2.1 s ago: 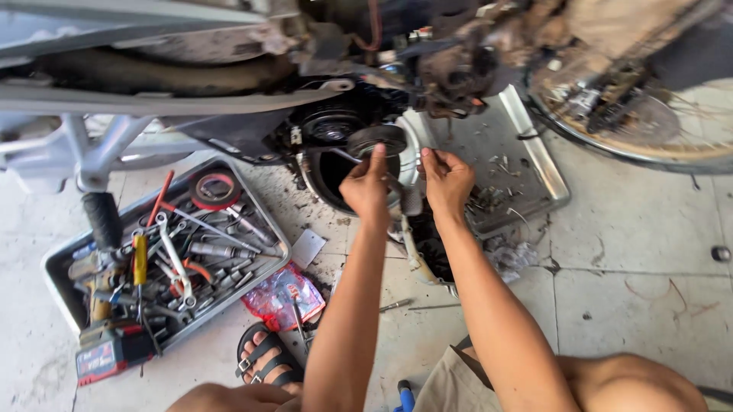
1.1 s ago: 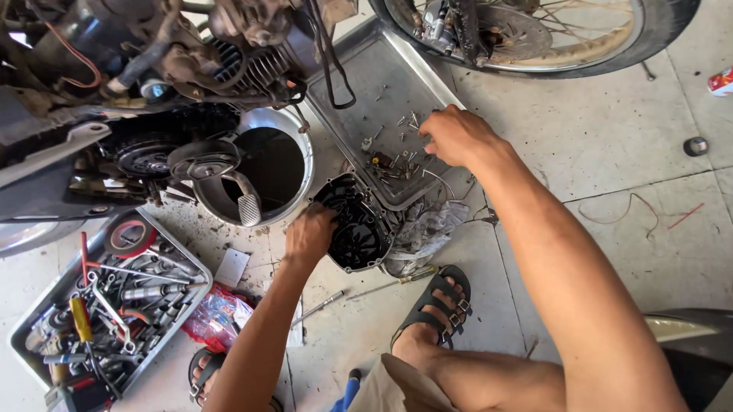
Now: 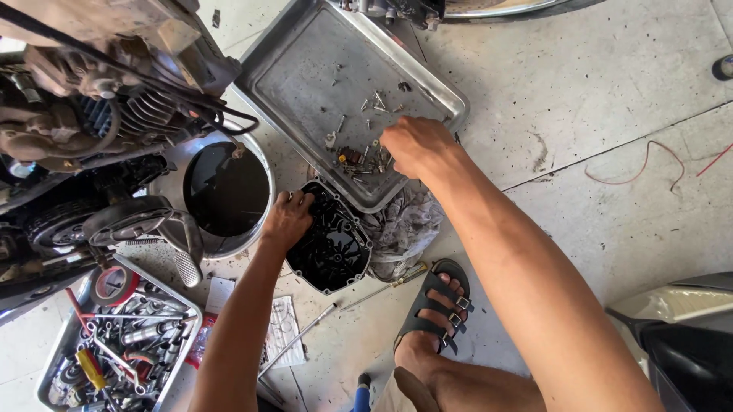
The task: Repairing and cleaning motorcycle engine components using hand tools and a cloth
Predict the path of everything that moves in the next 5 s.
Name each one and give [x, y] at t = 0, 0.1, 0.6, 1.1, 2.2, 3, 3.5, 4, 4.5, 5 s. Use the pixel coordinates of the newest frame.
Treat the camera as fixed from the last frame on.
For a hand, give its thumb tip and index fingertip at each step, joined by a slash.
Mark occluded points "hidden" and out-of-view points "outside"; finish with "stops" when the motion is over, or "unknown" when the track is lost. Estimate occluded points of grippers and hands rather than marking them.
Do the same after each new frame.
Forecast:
black oily engine cover: [330, 240] [330, 240] [330, 240] [330, 240] [330, 240] [330, 240] [330, 240] [323, 250] [390, 290] [382, 257]
left hand: [297, 218]/[297, 222] [297, 218]/[297, 222] [303, 206]/[302, 207] [304, 222]/[304, 215] [324, 239]/[320, 243] [337, 246]/[334, 249] [323, 280]/[317, 280] [325, 303]/[325, 288] [341, 300]/[347, 280] [335, 266]/[336, 247]
right hand: [404, 166]/[398, 152] [401, 167]/[399, 152] [395, 159]/[396, 141] [385, 160]/[384, 145] [386, 163]/[385, 145] [385, 166]/[387, 153] [381, 168]/[378, 153] [386, 171]/[378, 155] [374, 186]/[374, 167] [401, 156]/[398, 143]

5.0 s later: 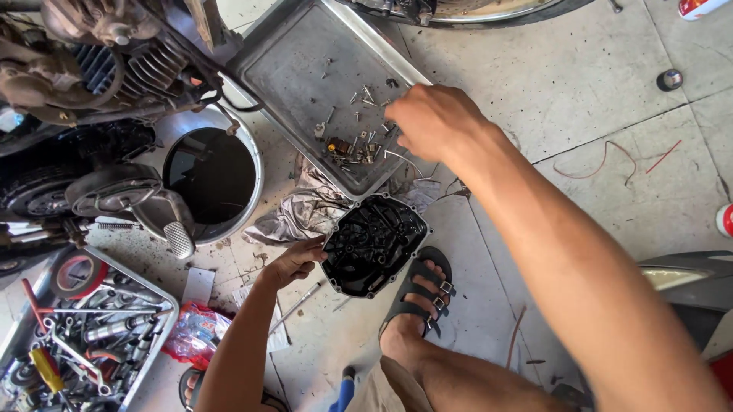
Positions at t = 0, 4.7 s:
left hand: [325, 257]/[324, 240] [307, 285]/[301, 272]
right hand: [404, 139]/[399, 127] [375, 238]/[369, 237]

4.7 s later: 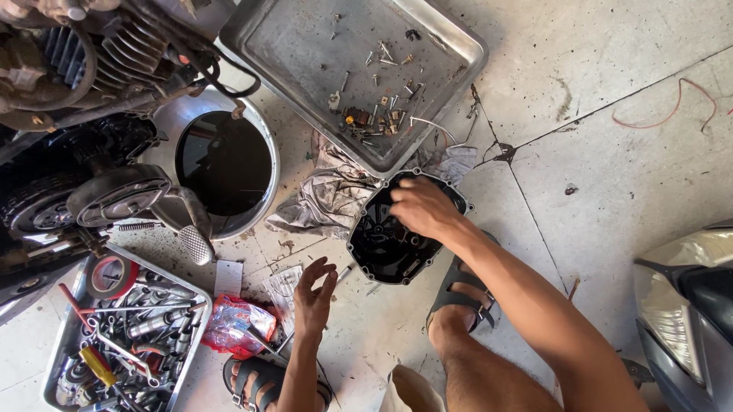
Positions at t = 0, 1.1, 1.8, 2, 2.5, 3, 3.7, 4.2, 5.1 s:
left hand: [334, 275]/[326, 261] [401, 218]/[402, 208] [353, 256]/[355, 247] [353, 260]/[354, 252] [348, 260]/[348, 252] [347, 263]/[348, 254] [346, 262]/[347, 254] [343, 263]/[344, 255] [321, 268]/[322, 259]
right hand: [401, 217]/[394, 216] [409, 217]/[407, 211] [433, 221]/[425, 229] [409, 231]/[411, 234] [388, 223]/[401, 234] [380, 243]/[406, 244] [402, 238]/[406, 242] [408, 212]/[408, 214] [396, 226]/[405, 234]

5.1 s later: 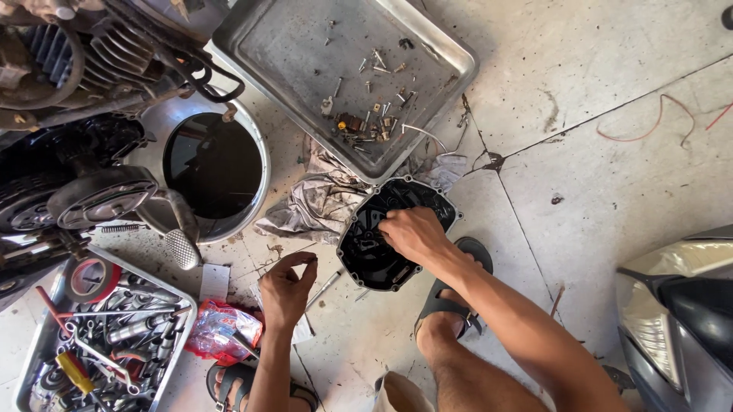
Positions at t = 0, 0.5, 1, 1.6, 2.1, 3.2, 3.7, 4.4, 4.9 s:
left hand: [312, 270]/[313, 261] [311, 262]/[311, 252] [306, 229]/[304, 221] [307, 238]/[308, 234] [143, 368]/[158, 346] outside outside outside outside
right hand: [385, 230]/[393, 239] [392, 233]/[397, 237] [401, 229]/[405, 235] [385, 233]/[385, 222] [287, 316]/[290, 296] outside outside [168, 408]/[165, 406] [200, 396]/[194, 393]

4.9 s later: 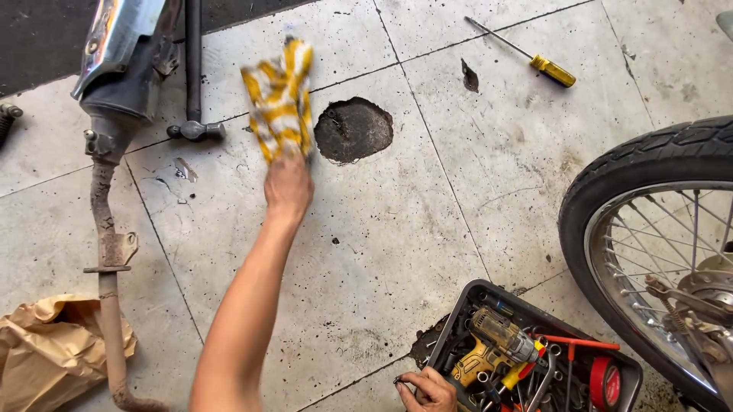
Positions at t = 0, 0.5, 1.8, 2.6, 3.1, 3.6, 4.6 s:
yellow and white striped cloth: [281, 101] [344, 324] [283, 322] [286, 314] [277, 311] [274, 357] outside
left hand: [296, 165]/[296, 162] [309, 372]/[303, 358] [254, 298]/[251, 291] [285, 276]/[270, 262] [280, 298]/[295, 288] [254, 318]/[322, 296] outside
right hand: [401, 388]/[402, 379] [411, 355]/[411, 346] [382, 303]/[386, 303] [354, 288]/[358, 287] [316, 302]/[307, 286] [332, 308]/[321, 300] [459, 375]/[445, 355]

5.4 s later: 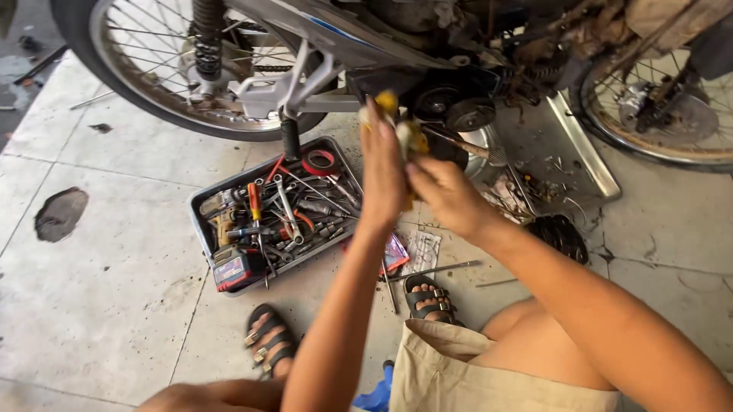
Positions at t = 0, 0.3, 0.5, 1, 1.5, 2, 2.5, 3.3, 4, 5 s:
yellow and white striped cloth: [401, 135] [465, 158] [514, 161] [414, 177] [409, 233] [405, 233] [381, 227] [419, 222] [419, 230] [509, 255]
screwdriver with yellow and red handle: [255, 211] [255, 211] [255, 211] [255, 211] [255, 211] [255, 211] [255, 211] [282, 190] [345, 181] [560, 245]
left hand: [394, 125]/[373, 92] [453, 181]/[431, 145] [495, 188]/[498, 140] [428, 197]/[417, 159] [406, 219]/[420, 217] [383, 223]/[400, 221] [349, 228]/[374, 218] [363, 226]/[376, 225] [412, 226]/[415, 221] [483, 229]/[521, 235]
right hand: [403, 167]/[389, 166] [467, 185]/[468, 163] [517, 189]/[509, 172] [404, 201]/[401, 189] [408, 234]/[410, 236] [405, 248]/[412, 235] [419, 236]/[420, 228] [299, 207]/[289, 204] [369, 193]/[364, 186] [522, 258]/[528, 245]

